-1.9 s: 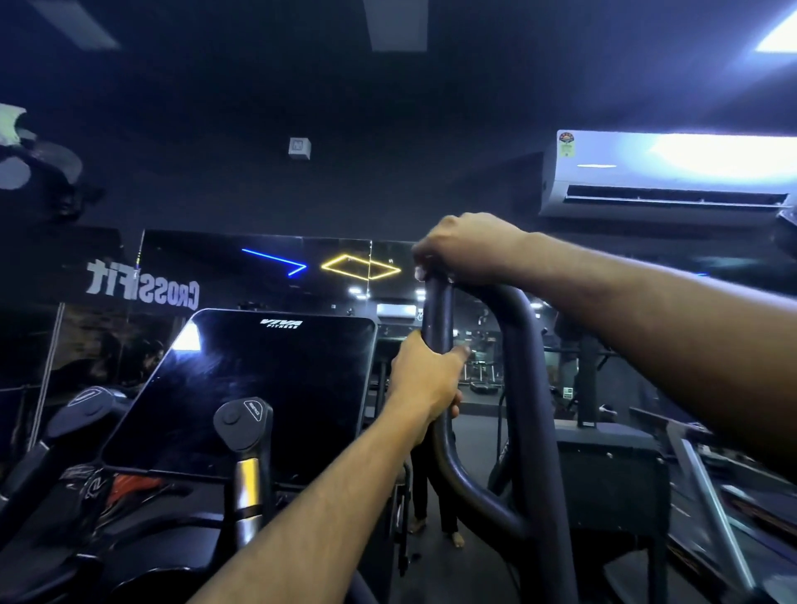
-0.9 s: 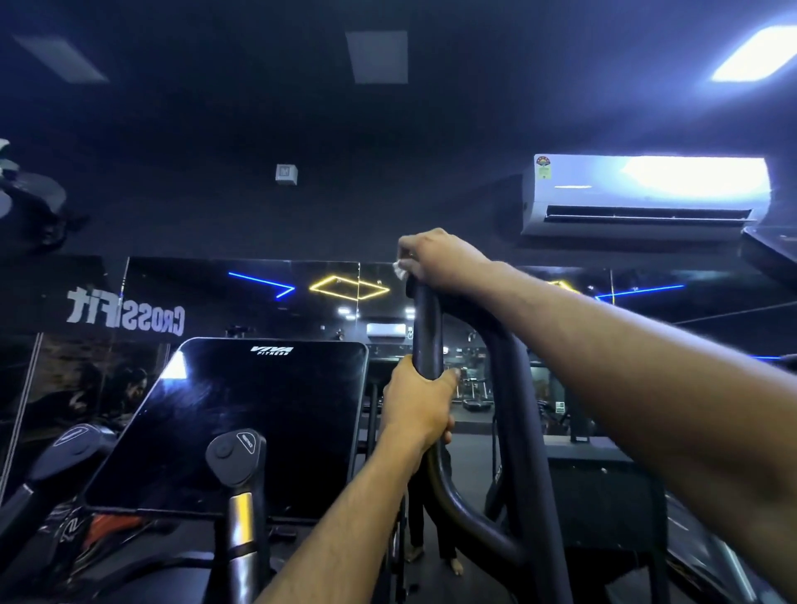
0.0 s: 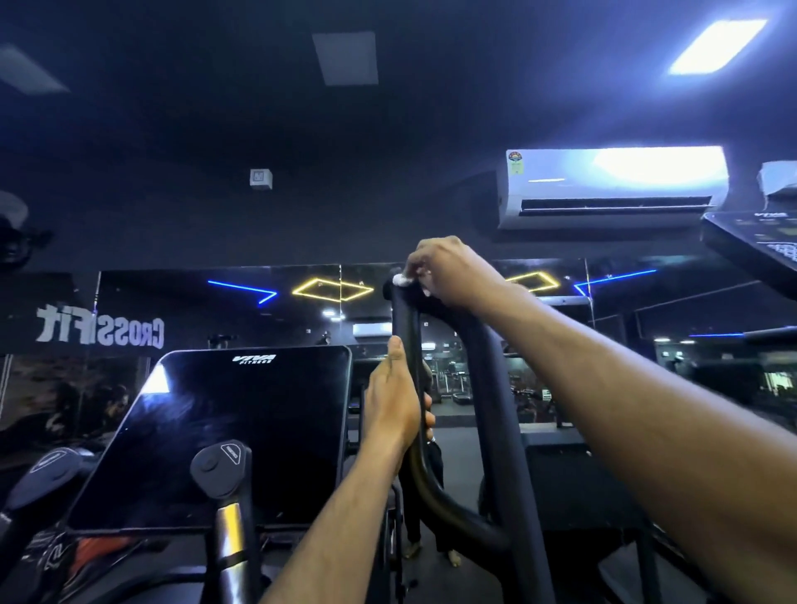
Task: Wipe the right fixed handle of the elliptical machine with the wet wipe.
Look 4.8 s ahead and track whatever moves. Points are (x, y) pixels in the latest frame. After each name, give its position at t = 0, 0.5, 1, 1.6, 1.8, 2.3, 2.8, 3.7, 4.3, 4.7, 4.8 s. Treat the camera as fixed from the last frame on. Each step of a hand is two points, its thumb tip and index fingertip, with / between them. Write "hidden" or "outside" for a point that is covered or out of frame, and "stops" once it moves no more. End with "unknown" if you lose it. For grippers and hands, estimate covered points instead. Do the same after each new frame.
white wet wipe: (401, 279) (430, 280) (445, 285) (462, 292) (463, 294) (465, 308) (467, 324) hidden hidden hidden hidden
right hand: (426, 272)/(411, 279) (455, 310)/(434, 281) (449, 321)/(454, 327) (469, 293)/(465, 296) (481, 309)/(461, 303) (460, 305)/(452, 306) (477, 319)/(463, 322) (471, 343)/(466, 339) (475, 336)/(467, 335) (459, 322)/(450, 321) (470, 339)/(474, 341)

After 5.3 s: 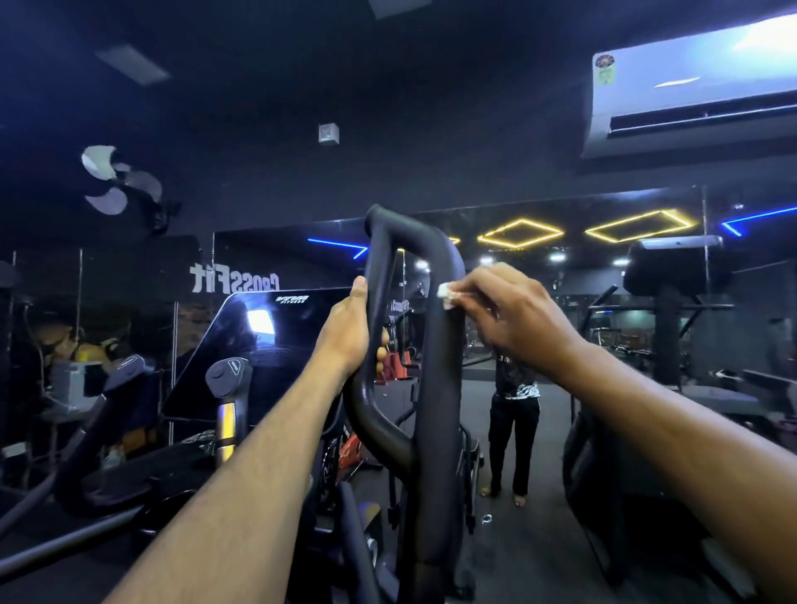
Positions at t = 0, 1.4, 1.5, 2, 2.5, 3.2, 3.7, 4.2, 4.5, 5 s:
white wet wipe: (446, 294) hidden hidden (415, 309) (410, 305) (410, 320) (408, 353) (416, 339) (411, 380) (438, 349)
right hand: (458, 290)/(460, 287) (425, 279)/(431, 275) (422, 290)/(424, 284) (407, 306)/(428, 296) (414, 302)/(420, 300) (411, 325)/(417, 321) (407, 351)/(420, 348) (410, 325)/(415, 328) (416, 376)/(414, 379) (445, 357)/(444, 365)

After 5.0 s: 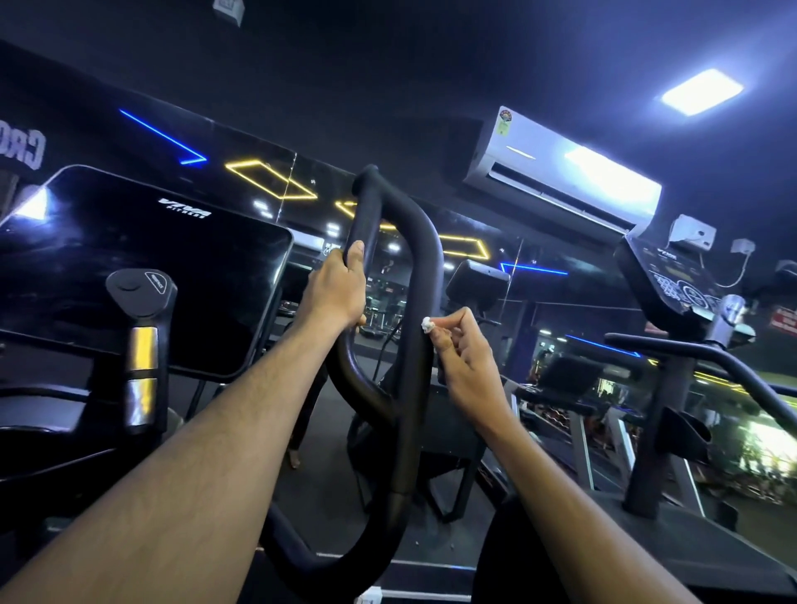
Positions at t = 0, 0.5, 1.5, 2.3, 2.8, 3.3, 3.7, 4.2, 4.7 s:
white wet wipe: (427, 325) (440, 336) (376, 254) (366, 216) (343, 357) (356, 250) (372, 234) (390, 215) (384, 215)
left hand: (356, 238)/(357, 267) (356, 239)/(355, 269) (305, 324)/(352, 344) (303, 279)/(358, 311) (291, 289)/(364, 321) (279, 315)/(349, 323) (287, 361)/(362, 355) (312, 381)/(367, 371) (271, 304)/(331, 309)
right hand: (432, 333)/(430, 339) (442, 342)/(442, 347) (372, 261)/(375, 255) (379, 219)/(371, 219) (355, 364)/(347, 364) (367, 256)/(358, 257) (366, 401)/(360, 402) (405, 217)/(389, 212) (393, 235)/(385, 217)

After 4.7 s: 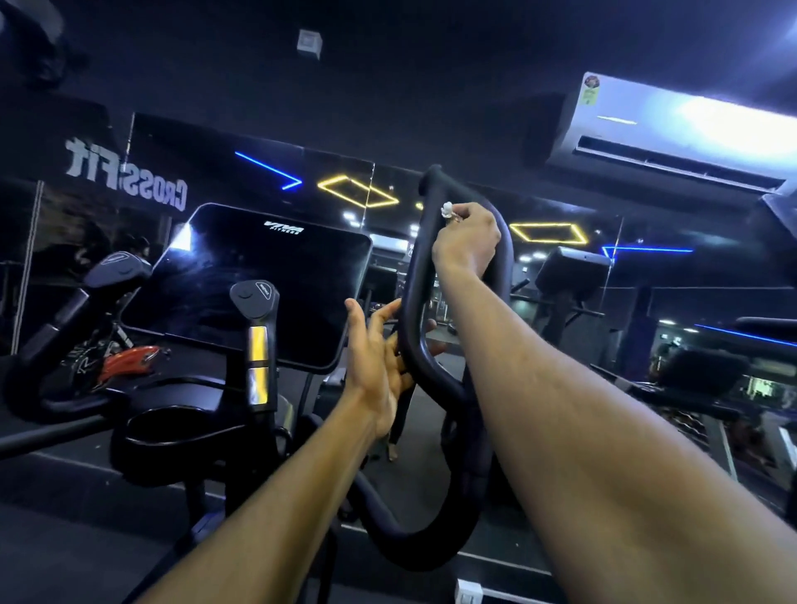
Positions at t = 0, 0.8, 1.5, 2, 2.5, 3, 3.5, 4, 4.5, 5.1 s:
white wet wipe: (448, 210) (429, 337) (453, 238) (458, 294) (465, 358) (474, 445) (489, 437) (475, 433) (460, 456) (473, 465)
left hand: (350, 301)/(403, 303) (361, 310)/(400, 305) (414, 288)/(424, 316) (414, 289)/(424, 318) (410, 290)/(423, 316) (412, 296)/(421, 321) (410, 304)/(422, 322) (427, 462)/(485, 531) (432, 485)/(481, 524) (423, 482)/(440, 463)
right hand: (458, 229)/(450, 213) (449, 357)/(462, 363) (467, 230)/(466, 236) (474, 250)/(472, 258) (460, 333)/(451, 334) (482, 464)/(474, 442) (496, 464)/(491, 450) (477, 442)/(474, 437) (473, 464)/(466, 462) (469, 490)/(461, 477)

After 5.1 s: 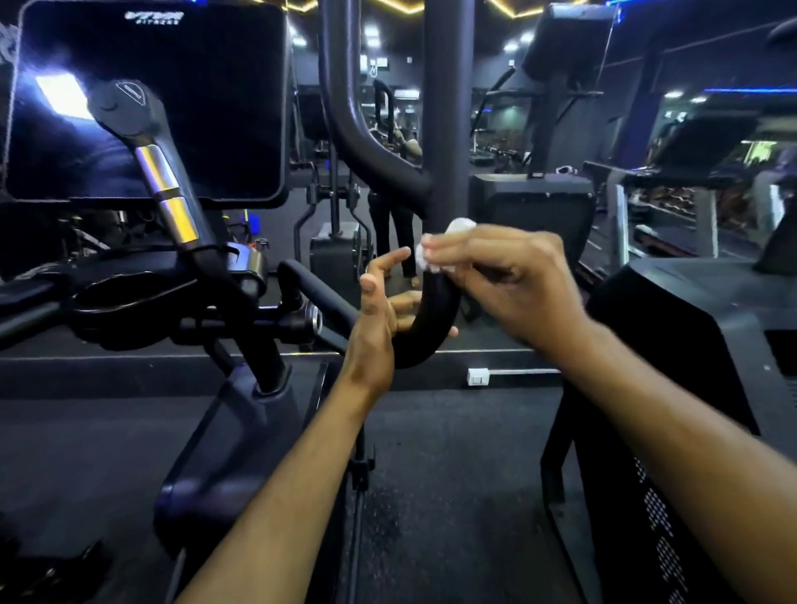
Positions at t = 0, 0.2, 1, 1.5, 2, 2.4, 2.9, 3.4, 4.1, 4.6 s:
white wet wipe: (442, 244) (425, 320) (456, 257) (457, 321) (408, 320) (406, 309) (403, 295) (406, 317) (426, 386) (517, 421)
left hand: (387, 272)/(414, 260) (385, 272)/(417, 264) (362, 270)/(385, 261) (360, 278)/(371, 264) (301, 311)/(344, 282) (333, 298)/(373, 310) (327, 303)/(370, 312) (329, 309)/(370, 314) (334, 330)/(355, 311) (530, 423)/(510, 411)
right hand: (441, 271)/(430, 260) (434, 322)/(427, 308) (467, 274)/(469, 271) (453, 320)/(452, 314) (428, 311)/(415, 305) (405, 333)/(404, 331) (410, 296)/(408, 288) (419, 307)/(403, 306) (434, 392)/(413, 380) (528, 407)/(522, 404)

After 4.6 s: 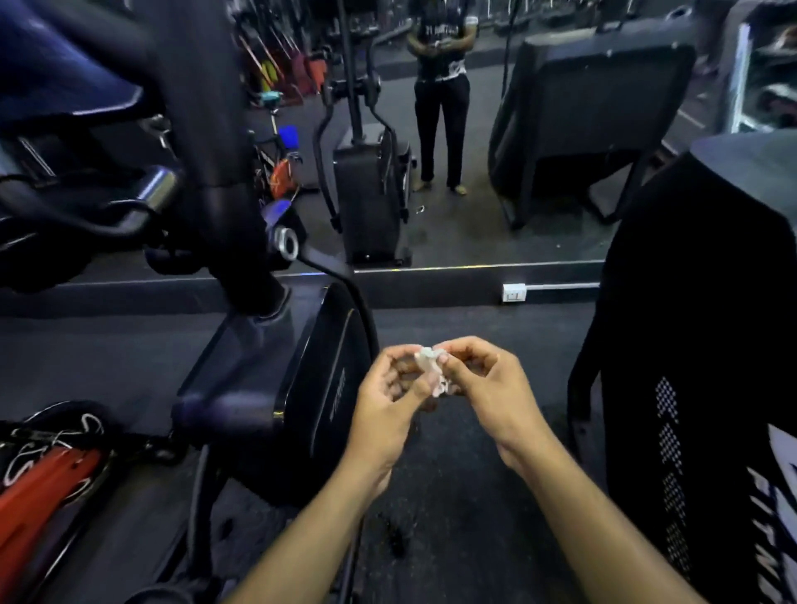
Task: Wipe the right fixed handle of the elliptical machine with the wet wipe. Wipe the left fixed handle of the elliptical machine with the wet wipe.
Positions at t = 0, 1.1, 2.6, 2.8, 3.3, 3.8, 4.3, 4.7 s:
white wet wipe: (432, 370) (463, 261) (331, 87) outside outside outside outside outside
left hand: (447, 373)/(432, 356) (457, 261)/(453, 258) (326, 26)/outside outside outside outside outside outside
right hand: (447, 354)/(439, 351) (464, 256)/(463, 243) (327, 92)/(317, 59) outside outside outside outside outside

